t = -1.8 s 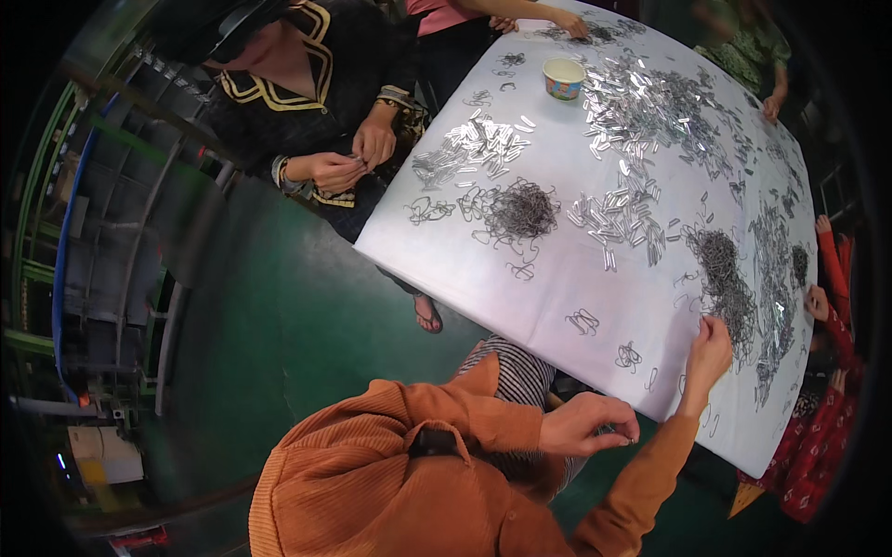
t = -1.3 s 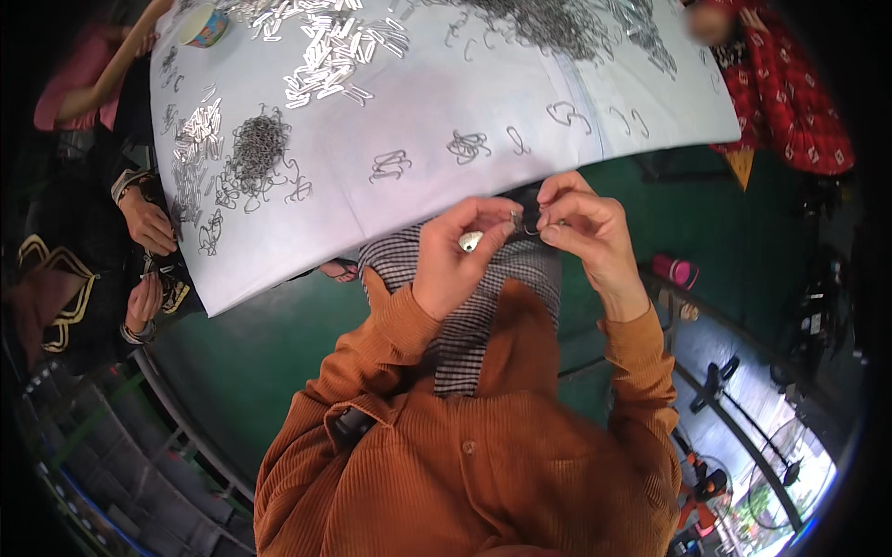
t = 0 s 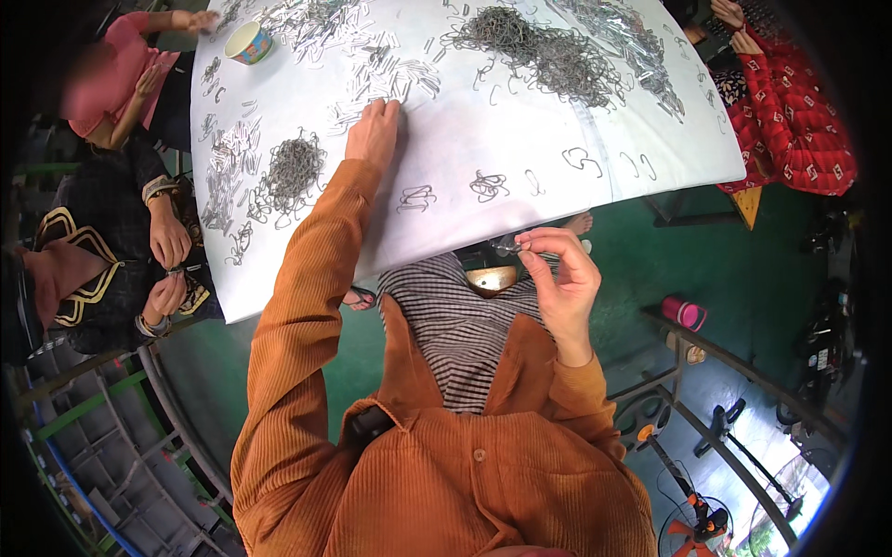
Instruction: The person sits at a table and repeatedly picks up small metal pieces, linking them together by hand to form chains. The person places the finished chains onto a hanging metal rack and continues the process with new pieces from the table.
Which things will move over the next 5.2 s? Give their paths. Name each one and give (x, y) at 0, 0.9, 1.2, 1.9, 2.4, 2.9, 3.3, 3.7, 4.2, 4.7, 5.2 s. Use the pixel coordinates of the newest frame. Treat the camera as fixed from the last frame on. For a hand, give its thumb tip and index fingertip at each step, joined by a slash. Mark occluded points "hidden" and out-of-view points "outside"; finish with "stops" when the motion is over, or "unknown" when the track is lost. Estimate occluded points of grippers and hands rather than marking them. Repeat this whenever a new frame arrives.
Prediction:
metal link chain: (507, 249) (514, 235) (519, 245) (518, 246) (517, 249) (522, 241) (528, 239) (535, 241) (523, 241) (521, 237) (530, 228)
dark wire hook: hidden hidden hidden (522, 104) (523, 95) (536, 110) (545, 247) hidden hidden hidden hidden
shiny flat metal link: hidden hidden hidden hidden hidden hidden hidden hidden (366, 125) (503, 196) (528, 225)
left hand: (388, 124)/(393, 108) (507, 240)/(506, 230) (510, 249)/(513, 244) (510, 251)/(513, 241) (514, 254)/(518, 244) (517, 252)/(520, 239) (523, 242)/(518, 221) (525, 252)/(527, 236) (368, 126)/(369, 120) (496, 198)/(497, 182) (524, 234)/(523, 222)
right hand: (523, 250)/(528, 246) (543, 204)/(546, 199) (515, 90)/(519, 91) (531, 116)/(537, 115) (531, 97)/(533, 92) (542, 116)/(546, 113) (549, 251)/(556, 241) (541, 240)/(552, 234) (545, 257)/(555, 256) (536, 248)/(544, 245) (534, 243)/(541, 237)

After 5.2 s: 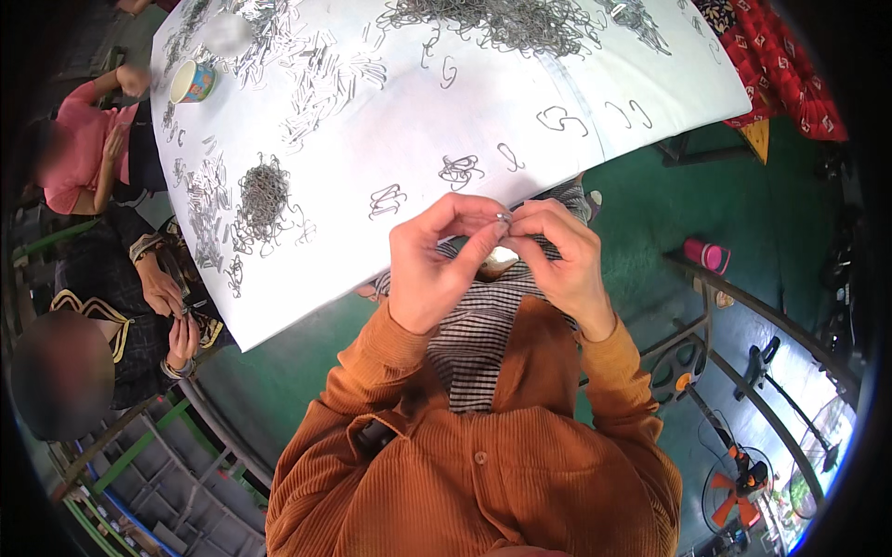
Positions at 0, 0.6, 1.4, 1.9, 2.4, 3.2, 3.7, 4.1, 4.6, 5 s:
metal link chain: (505, 220) (497, 241) (497, 237) (500, 233) (513, 237) (516, 259) (520, 241) (528, 231) (504, 233) (520, 240)
left hand: (498, 230)/(494, 216) (490, 246)/(491, 234) (493, 244)/(490, 231) (494, 242)/(490, 229) (507, 247)/(507, 234) (507, 261)/(509, 247) (508, 254)/(510, 240) (510, 252)/(518, 225) (341, 102)/(338, 99) (507, 247)/(510, 229)
right hand: (514, 234)/(520, 227) (474, 92)/(475, 87) (523, 124)/(516, 117) (536, 238)/(523, 225) (557, 328)/(554, 320) (524, 269)/(526, 265) (525, 245)/(531, 242) (530, 242)/(538, 240) (528, 243)/(532, 244) (520, 247)/(525, 246)

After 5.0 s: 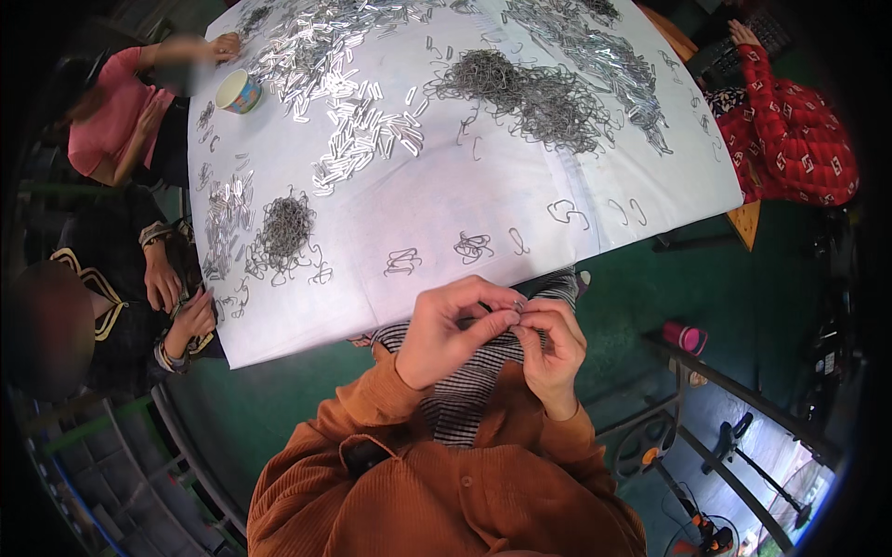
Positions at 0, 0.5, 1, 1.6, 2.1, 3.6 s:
metal link chain: (519, 315) (514, 314) (515, 335) (516, 340) (515, 341) (539, 316)
dark wire hook: hidden hidden hidden hidden (523, 134) (559, 338)
left hand: (508, 319)/(513, 304) (505, 322)/(512, 306) (510, 340)/(516, 334) (503, 345)/(512, 339) (510, 351)/(513, 346) (534, 326)/(540, 309)
right hand: (518, 320)/(522, 320) (518, 322)/(519, 319) (568, 159)/(565, 150) (517, 161)/(513, 147) (525, 133)/(529, 135) (561, 337)/(566, 334)

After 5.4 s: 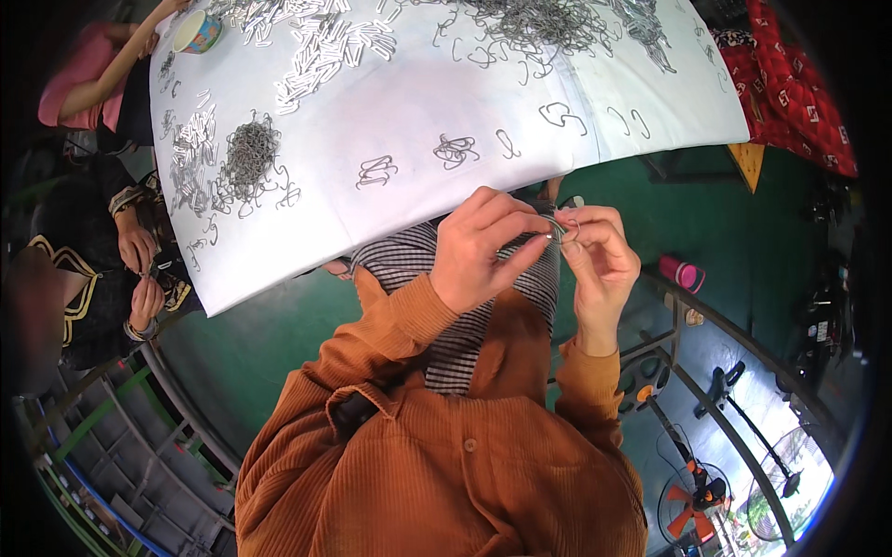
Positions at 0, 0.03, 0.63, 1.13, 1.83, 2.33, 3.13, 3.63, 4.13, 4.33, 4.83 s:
metal link chain: (551, 235) (549, 236) (526, 255) (527, 265) (527, 257) (532, 234) (539, 244) (550, 231) (527, 224) (519, 222) (524, 212)
dark wire hook: (556, 226) (554, 227) (476, 143) (505, 142) stops
dark wire hook: hidden hidden hidden (531, 74) (522, 78) (552, 238) hidden hidden hidden hidden hidden
shiny flat metal link: hidden hidden hidden hidden hidden hidden hidden hidden (323, 77) (326, 74) (524, 193)
left hand: (537, 241)/(541, 227) (535, 240)/(539, 226) (515, 259)/(517, 249) (516, 265)/(516, 257) (518, 260)/(520, 249) (520, 241)/(525, 228) (499, 229)/(502, 205) (311, 134)/(318, 119) (320, 82)/(319, 71) (319, 84)/(323, 71) (519, 203)/(521, 181)
right hand: (559, 241)/(564, 239) (558, 243)/(564, 241) (501, 139)/(502, 136) (538, 80)/(538, 77) (535, 86)/(538, 74) (559, 237)/(561, 237) (562, 248)/(567, 248) (592, 248)/(595, 250) (571, 235)/(575, 237) (551, 234)/(553, 234) (532, 225)/(534, 222)

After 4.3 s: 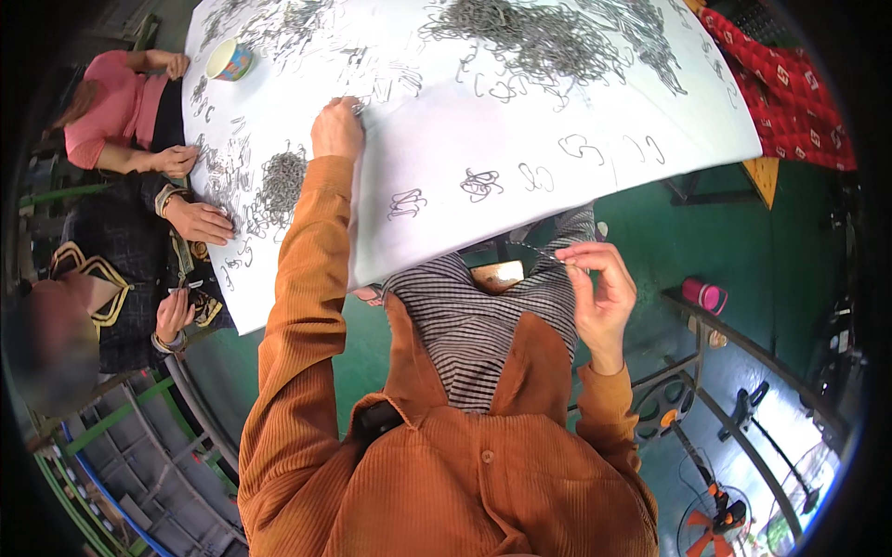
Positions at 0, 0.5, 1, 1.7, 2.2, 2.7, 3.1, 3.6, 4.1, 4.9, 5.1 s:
metal link chain: (541, 252) (545, 243) (546, 253) (535, 254) (540, 245) (557, 254) (525, 252) (528, 240) (518, 239) (544, 234) (547, 238)
shiny flat metal link: (358, 107) (545, 225) hidden hidden hidden hidden hidden hidden hidden hidden hidden
dark wire hook: hidden hidden hidden (513, 104) (556, 254) hidden hidden hidden hidden hidden hidden
shiny flat metal link: hidden hidden hidden hidden hidden hidden (324, 146) (337, 142) (399, 158) (543, 225) hidden
left hand: (351, 116)/(355, 104) (540, 235)/(542, 214) (537, 259)/(544, 245) (530, 260)/(535, 247) (539, 250)/(541, 236) (540, 263)/(550, 243) (326, 154)/(328, 148) (353, 156)/(352, 151) (415, 166)/(417, 154) (539, 235)/(542, 219) (538, 243)/(539, 233)
right hand: (570, 263)/(572, 263) (553, 255)/(554, 252) (573, 201)/(572, 190) (520, 113)/(520, 110) (561, 259)/(567, 256) (565, 256)/(571, 254) (566, 265)/(571, 270) (552, 254)/(558, 252) (542, 249)/(547, 247) (548, 248)/(554, 245) (551, 249)/(555, 244)

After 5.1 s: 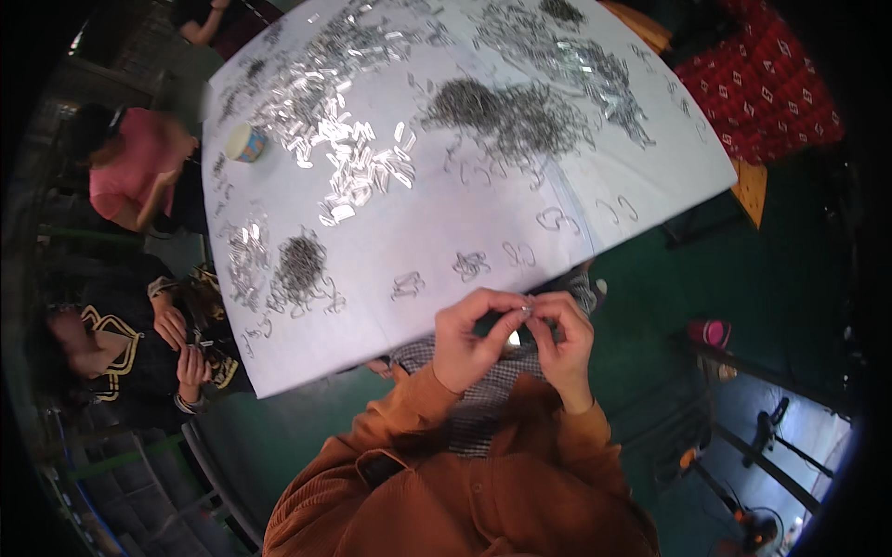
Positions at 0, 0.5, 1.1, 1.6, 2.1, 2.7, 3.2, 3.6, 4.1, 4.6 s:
metal link chain: (527, 309) (525, 317) (520, 313) (531, 306) (534, 309) (546, 314) (553, 316) (612, 318) (712, 345) (743, 506)
dark wire hook: hidden (488, 166) (489, 214) (552, 317) (549, 312) hidden hidden hidden hidden hidden
left hand: (518, 315)/(518, 306) (518, 321)/(521, 312) (514, 318)/(517, 310) (525, 312)/(526, 300) (527, 314)/(529, 303) (533, 317)/(536, 304) (536, 325)/(543, 308) (475, 262)/(480, 241) (539, 303)/(550, 290) (575, 242)/(618, 227)
right hand: (533, 318)/(535, 313) (495, 179)/(495, 171) (502, 219)/(499, 215) (551, 322)/(559, 314) (548, 314)/(558, 306) (542, 319)/(556, 315) (547, 321)/(564, 319) (677, 333)/(690, 333) (822, 400)/(824, 388) unknown

